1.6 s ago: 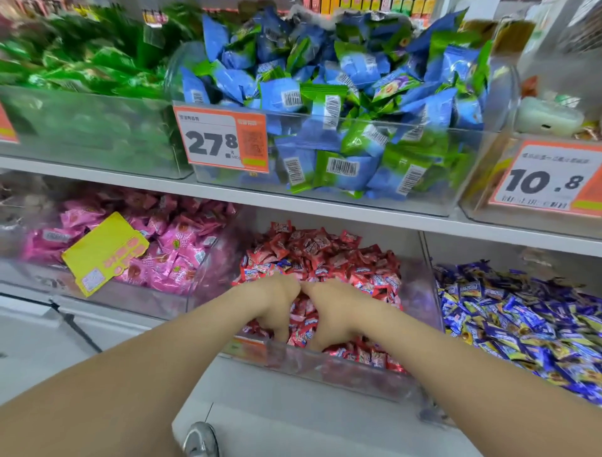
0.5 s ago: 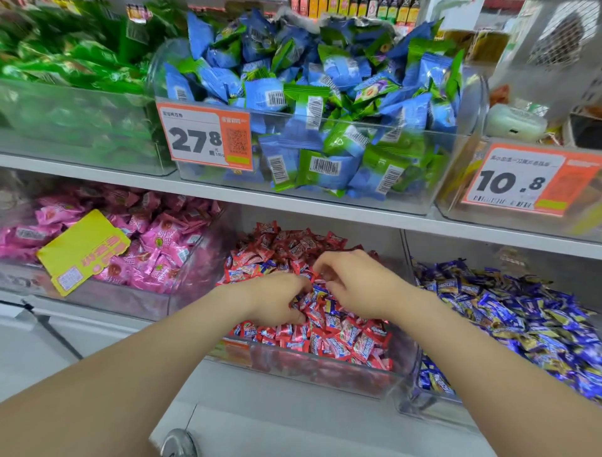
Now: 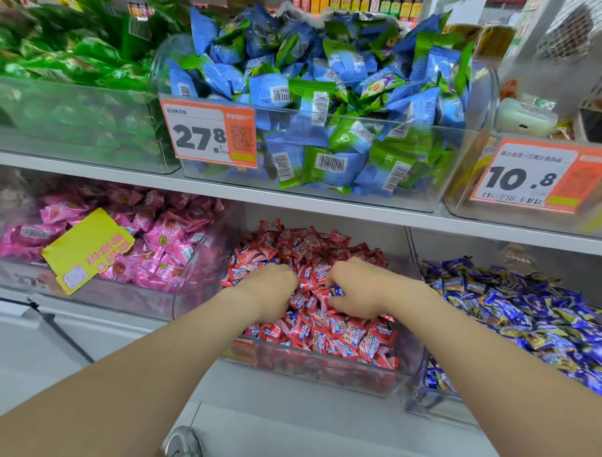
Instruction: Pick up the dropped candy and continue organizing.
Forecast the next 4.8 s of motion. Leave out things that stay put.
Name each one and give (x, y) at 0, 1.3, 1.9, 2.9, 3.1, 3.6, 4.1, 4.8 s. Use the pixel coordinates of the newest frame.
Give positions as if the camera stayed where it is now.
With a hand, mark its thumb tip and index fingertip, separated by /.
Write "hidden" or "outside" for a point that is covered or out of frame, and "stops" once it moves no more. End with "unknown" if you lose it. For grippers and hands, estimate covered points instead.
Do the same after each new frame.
small bunch of blue-wrapped candies: (336, 291) hidden (328, 284) hidden hidden hidden (337, 289) (318, 305)
left hand: (276, 298)/(285, 289) (297, 312)/(290, 314) (293, 321)/(300, 316) (287, 309)/(274, 313) (293, 287)/(262, 299) (293, 314)/(286, 314) (280, 330)/(285, 308) (300, 280)/(276, 292)
right hand: (328, 300)/(346, 297) (334, 304)/(337, 304) (305, 293)/(321, 299) (325, 329)/(331, 328) (359, 328)/(360, 323) (299, 332)/(307, 318) (336, 303)/(348, 294) (345, 312)/(338, 318)

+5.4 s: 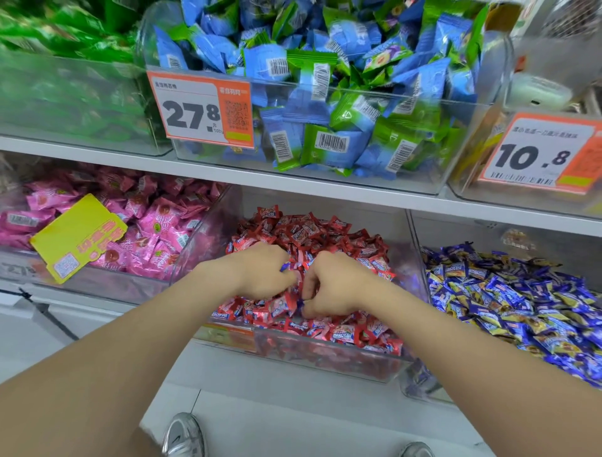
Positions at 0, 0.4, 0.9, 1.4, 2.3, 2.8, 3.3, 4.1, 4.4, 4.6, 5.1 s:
small bunch of blue-wrapped candies: (301, 305) (328, 291) (364, 271) (370, 271) (363, 269) (370, 240) (505, 288) hidden hidden hidden hidden
small bunch of blue-wrapped candies: (285, 268) (305, 283) hidden hidden (317, 266) hidden hidden hidden hidden hidden hidden
left hand: (289, 271)/(271, 277) (311, 295)/(309, 294) (289, 295)/(286, 297) (307, 288)/(304, 289) (337, 278)/(334, 277) (319, 245)/(321, 254) (518, 285)/(514, 269) (552, 308)/(525, 281) (376, 269)/(366, 268) (274, 247)/(257, 237) (273, 209)/(272, 223)
right hand: (308, 311)/(310, 306) (345, 249)/(367, 265) (356, 278)/(352, 270) (361, 270)/(354, 273) (354, 267)/(340, 254) (365, 245)/(387, 272) (503, 298)/(500, 269) (563, 325)/(548, 291) (421, 279)/(398, 285) (356, 278)/(351, 274) (279, 217)/(292, 229)

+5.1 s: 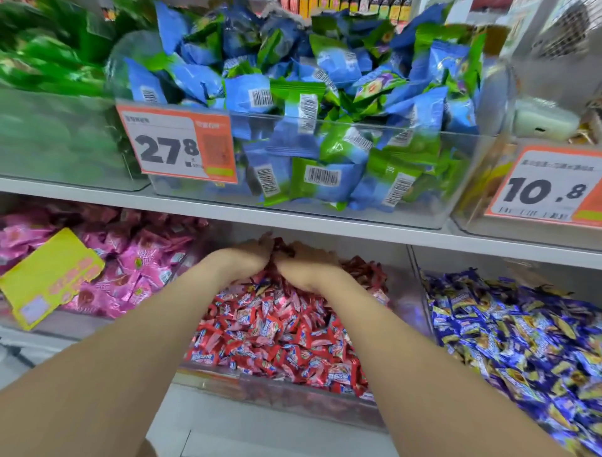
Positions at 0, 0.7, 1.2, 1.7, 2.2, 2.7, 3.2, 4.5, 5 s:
handful of red-wrapped candies: (279, 249) (286, 261) (309, 305) hidden hidden hidden hidden hidden hidden
handful of red and blue candies: hidden hidden hidden hidden hidden hidden hidden (285, 282) (317, 327)
left hand: (265, 236)/(264, 250) (285, 235)/(297, 262) (306, 276)/(318, 285) (271, 348)/(280, 327) (256, 328)/(270, 330) (240, 283)/(257, 274) (274, 287)/(275, 269) (276, 299)/(275, 286) (291, 320)/(280, 319)
right hand: (270, 247)/(285, 257) (274, 245)/(262, 269) (320, 300)/(309, 303) (319, 360)/(330, 342) (349, 321)/(366, 340) (346, 322)/(331, 326) (328, 283)/(317, 280) (289, 312)/(300, 297) (328, 337)/(330, 309)

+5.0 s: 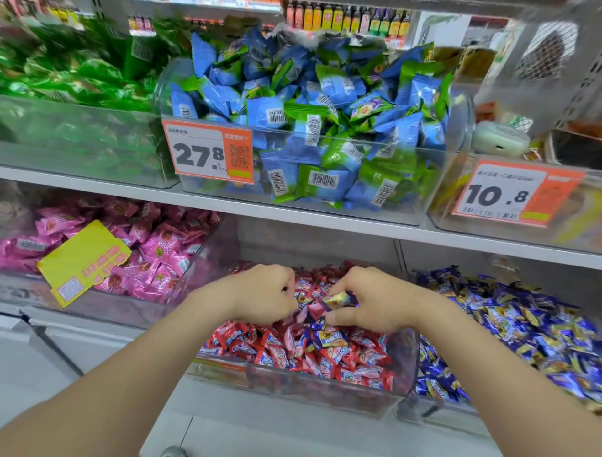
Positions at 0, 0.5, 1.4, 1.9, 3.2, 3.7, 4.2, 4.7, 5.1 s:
bunch of blue and gold candies: (340, 300) (348, 288) (350, 286) (351, 286) hidden (334, 293) (354, 281) (374, 284) (382, 286)
bunch of blue and gold candies: hidden hidden hidden (295, 277) (259, 288) (277, 296) (279, 307) (325, 313) (331, 300)
left hand: (293, 303)/(283, 302) (321, 303)/(323, 303) (309, 295)/(311, 284) (311, 293)/(298, 288) (279, 268)/(244, 276) (296, 316)/(298, 321) (302, 326)/(277, 328) (316, 309)/(311, 313) (303, 274)/(275, 292)
right hand: (325, 317)/(326, 296) (347, 294)/(328, 287) (339, 302)/(361, 298) (324, 287)/(345, 306) (295, 306)/(295, 307) (304, 310)/(327, 314) (338, 286)/(352, 300) (349, 282)/(347, 279) (318, 319)/(321, 304)

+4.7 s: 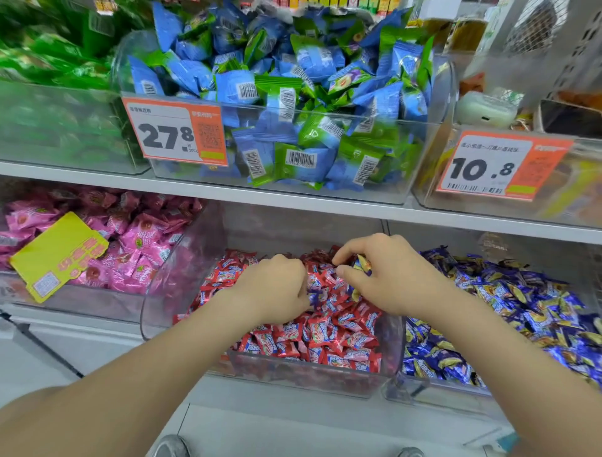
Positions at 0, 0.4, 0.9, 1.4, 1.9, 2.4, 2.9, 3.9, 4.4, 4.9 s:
bunch of blue and gold candies: (359, 267) (367, 268) (378, 271) (509, 292) hidden hidden hidden hidden hidden hidden
bunch of blue and gold candies: (311, 298) (317, 285) (326, 266) (440, 270) hidden hidden hidden hidden hidden hidden
red-wrapped candy: hidden hidden hidden (464, 294) (468, 288) (471, 283) hidden hidden hidden hidden
handful of red and blue candies: hidden hidden hidden hidden hidden hidden hidden (260, 270) (287, 282) hidden
left hand: (303, 295)/(297, 298) (289, 260)/(260, 279) (336, 239)/(323, 270) (471, 273)/(457, 282) (478, 295)/(453, 295) (476, 281)/(469, 283) (310, 263)/(312, 277) (257, 289)/(252, 270) (285, 304)/(280, 275) (262, 295)/(290, 298)
right hand: (335, 266)/(332, 263) (305, 305)/(309, 289) (352, 264)/(366, 277) (487, 298)/(493, 297) (506, 306)/(494, 283) (507, 273)/(485, 267) (363, 274)/(350, 283) (256, 295)/(268, 278) (291, 316)/(290, 279) (330, 282)/(311, 279)

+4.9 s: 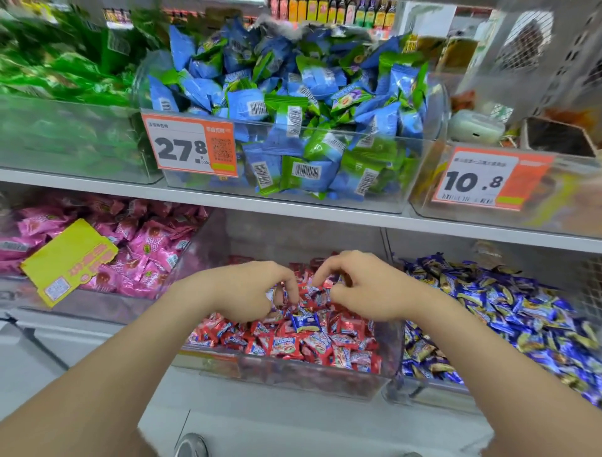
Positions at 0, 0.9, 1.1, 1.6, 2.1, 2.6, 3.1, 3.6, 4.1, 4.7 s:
blue-wrapped candy: (306, 322) (309, 316) (294, 311) hidden hidden hidden hidden hidden hidden hidden
left hand: (267, 299)/(294, 302) (303, 304)/(300, 308) (302, 322)/(317, 303) (340, 276)/(327, 275) (463, 311)/(471, 281) (344, 312)/(328, 301) (261, 283)/(245, 269) (245, 260)/(243, 272) (271, 268)/(260, 264) (266, 272)/(290, 253)
right hand: (333, 287)/(314, 284) (332, 257)/(332, 278) (336, 268)/(323, 280) (337, 257)/(340, 270) (470, 287)/(449, 271) (371, 293)/(351, 293) (309, 289)/(345, 262) (252, 301)/(232, 293) (310, 282)/(317, 270) (293, 302)/(294, 297)

